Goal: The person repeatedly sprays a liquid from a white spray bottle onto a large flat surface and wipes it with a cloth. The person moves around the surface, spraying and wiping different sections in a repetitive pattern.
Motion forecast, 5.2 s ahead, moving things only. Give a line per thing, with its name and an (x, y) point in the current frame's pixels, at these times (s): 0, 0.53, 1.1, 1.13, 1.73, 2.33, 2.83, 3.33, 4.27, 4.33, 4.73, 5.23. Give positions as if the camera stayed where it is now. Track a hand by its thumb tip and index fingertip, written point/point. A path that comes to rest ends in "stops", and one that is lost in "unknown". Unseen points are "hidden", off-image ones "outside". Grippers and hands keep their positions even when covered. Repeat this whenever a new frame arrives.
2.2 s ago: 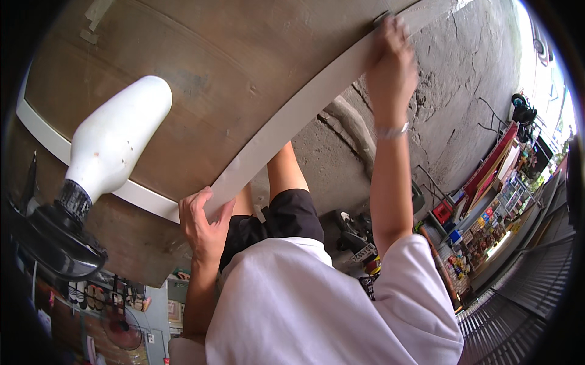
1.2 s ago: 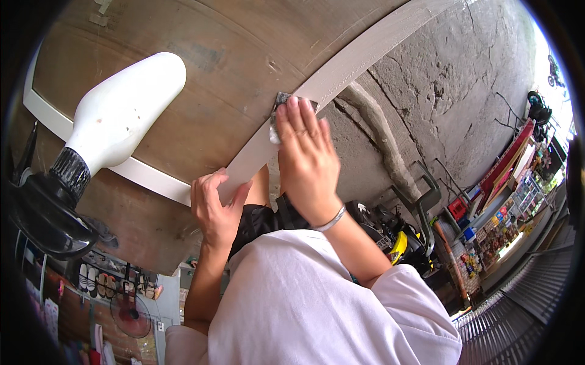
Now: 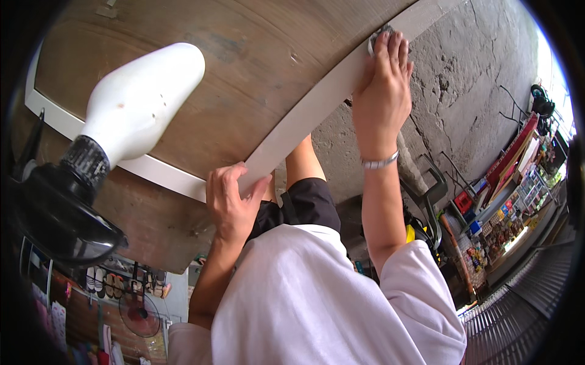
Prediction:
small grey sanding cloth: (380, 40) (337, 79) (305, 118) (305, 118) (384, 24) (327, 101) (372, 43) (409, 4) (390, 17) outside (268, 138) (277, 118)
left hand: (268, 176)/(242, 168) (270, 176)/(244, 169) (273, 181)/(247, 173) (272, 180)/(247, 172) (266, 175)/(243, 168) (264, 177)/(242, 171) (261, 179)/(239, 175) (258, 183)/(236, 178) (258, 200)/(227, 187) (243, 206)/(211, 191) (198, 191)/(175, 169) (191, 181)/(172, 159)
right hand: (352, 87)/(359, 55) (342, 94)/(350, 65) (337, 99)/(340, 69) (328, 107)/(328, 77) (362, 58)/(376, 29) (349, 104)/(341, 73) (376, 61)/(382, 32) (395, 37)/(400, 9) (387, 42)/(387, 13) (418, 14)/outside (298, 141)/(283, 112) (292, 126)/(289, 100)

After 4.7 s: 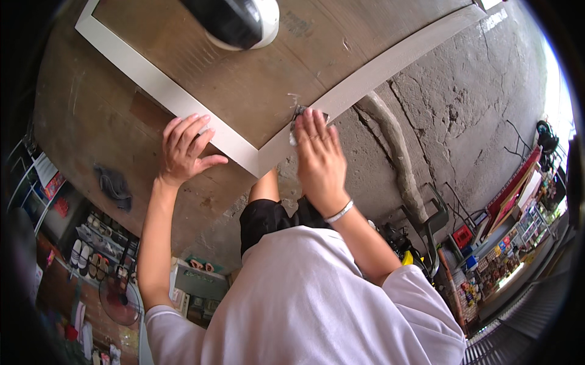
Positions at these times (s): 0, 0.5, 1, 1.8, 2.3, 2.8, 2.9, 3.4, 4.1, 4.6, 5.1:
small grey sanding cloth: (303, 119) (317, 100) (374, 55) (317, 107) (289, 124) (276, 145) (274, 153) (346, 94) (345, 88) (286, 126) (310, 104)
left hand: (225, 158)/(210, 128) (221, 146)/(211, 117) (221, 139)/(211, 112) (226, 139)/(216, 112) stops
right hand: (330, 127)/(322, 96) (327, 110)/(330, 85) (354, 76)/(361, 57) (300, 133)/(308, 111) (292, 141)/(293, 120) (281, 171)/(274, 151) (281, 172)/(274, 151) (329, 121)/(338, 97) (323, 121)/(327, 99) (302, 134)/(308, 111) (310, 125)/(314, 107)

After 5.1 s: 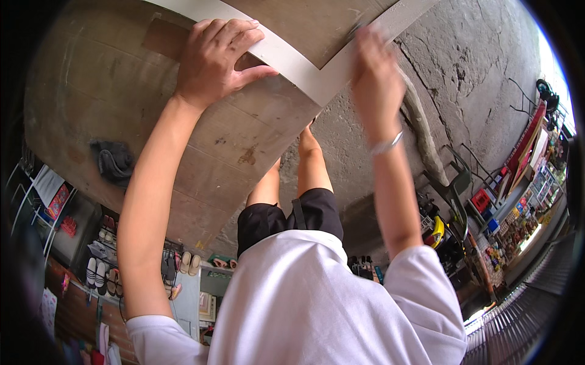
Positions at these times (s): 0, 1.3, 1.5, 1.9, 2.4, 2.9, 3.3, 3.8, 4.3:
small grey sanding cloth: (360, 31) (357, 56) (374, 25) outside (378, 14) (331, 58) (354, 46) (366, 35) outside
left hand: (272, 67)/(260, 35) (270, 68)/(258, 34) (270, 68)/(257, 35) (271, 68)/(259, 34) (270, 68)/(258, 35) (263, 72)/(251, 38) (260, 79)/(246, 44) (251, 88)/(237, 57) (252, 87)/(239, 53)
right hand: (363, 53)/(364, 34) (350, 80)/(353, 52) (357, 63)/(358, 38) (389, 25)/(388, 5) (361, 47)/(360, 26) (352, 62)/(352, 38) (365, 61)/(361, 33) (383, 42)/(378, 14) (411, 10)/outside

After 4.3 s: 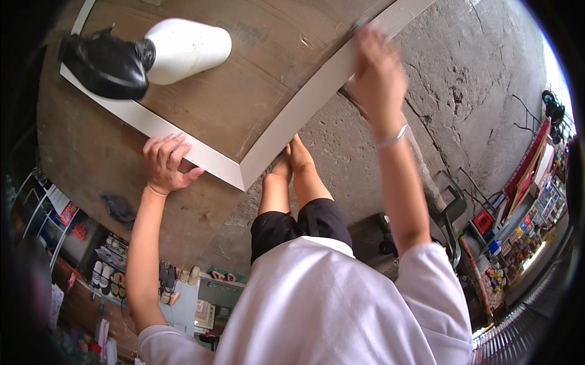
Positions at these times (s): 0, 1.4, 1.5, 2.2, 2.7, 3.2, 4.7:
small grey sanding cloth: (364, 29) outside (378, 22) outside (407, 2) outside outside
left hand: (203, 167)/(188, 143) (193, 188)/(172, 156) (193, 188)/(172, 157) (192, 195)/(171, 164) (192, 193)/(170, 162) (191, 196)/(168, 165) (190, 192)/(170, 160)
right hand: (356, 63)/(355, 38) (425, 3)/outside (398, 28)/(393, 6) (422, 6)/outside (427, 13)/outside (435, 0)/outside (427, 8)/outside

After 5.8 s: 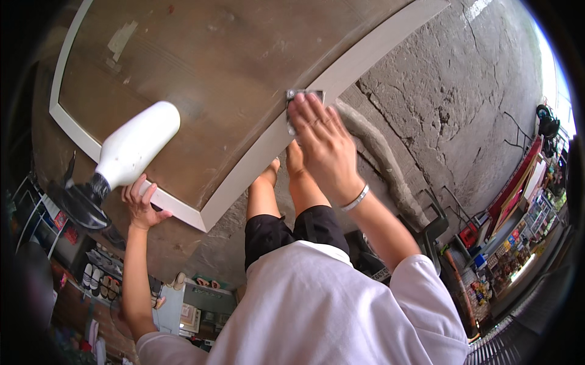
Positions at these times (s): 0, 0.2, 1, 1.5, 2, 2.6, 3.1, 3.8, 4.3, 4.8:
small grey sanding cloth: (302, 104) (384, 22) (229, 193) (353, 199) (414, 174) (474, 182) (415, 172) (373, 153) (419, 141) (410, 138)
white rectangular picture frame: (279, 135) (279, 135) (279, 135) (318, 103) (348, 57) outside (361, 109) stops
white spray bottle with black trigger: (124, 157) (124, 157) (124, 157) (124, 157) (124, 157) (124, 157) (124, 157) (304, 189) (412, 148) (361, 185)
left hand: (172, 213)/(153, 184) (172, 209)/(153, 178) (176, 197)/(157, 168) (175, 198)/(160, 172) (277, 218)/(248, 201) (383, 102)/(371, 86) (141, 148)/(87, 160) (339, 176)/(330, 128) (437, 113)/(426, 104) (379, 164)/(376, 153)
right hand: (329, 102)/(313, 79) (369, 52)/(363, 27) (245, 216)/(227, 201) (351, 205)/(343, 199) (427, 184)/(416, 173) (480, 193)/(477, 176) (426, 179)/(422, 169) (389, 154)/(376, 144) (428, 147)/(423, 141) (420, 144)/(416, 138)

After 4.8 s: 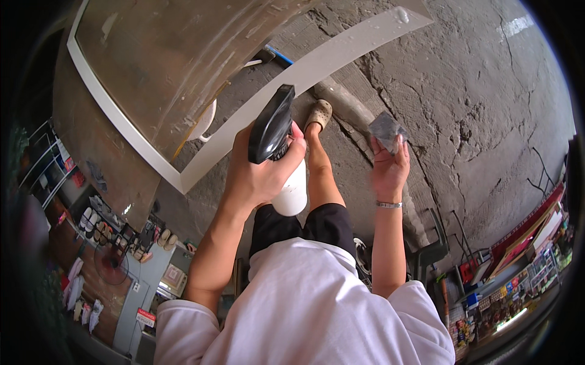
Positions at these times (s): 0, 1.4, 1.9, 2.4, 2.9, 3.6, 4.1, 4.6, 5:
small grey sanding cloth: (388, 130) (273, 117) (312, 74) (323, 72) (296, 80) outside (327, 5) outside outside
white rectangular picture frame: (302, 75) (302, 75) (302, 75) (302, 75) (249, 119) (255, 67) (240, 72) stops
white spray bottle with black trigger: (283, 164) (173, 238) (127, 180) (89, 100) stops
left hand: (295, 140)/(295, 127) (166, 226)/(167, 221) (75, 83)/(63, 73) (140, 113)/(118, 96) (122, 120)/(99, 107) (122, 130)/(107, 123) (124, 134)/(114, 125) stops
right hand: (401, 140)/(395, 132) (286, 147)/(269, 123) (298, 106)/(292, 79) (315, 103)/(311, 76) (291, 110)/(292, 82) (347, 6)/outside (336, 31)/(323, 2) (365, 18)/outside (357, 19)/outside

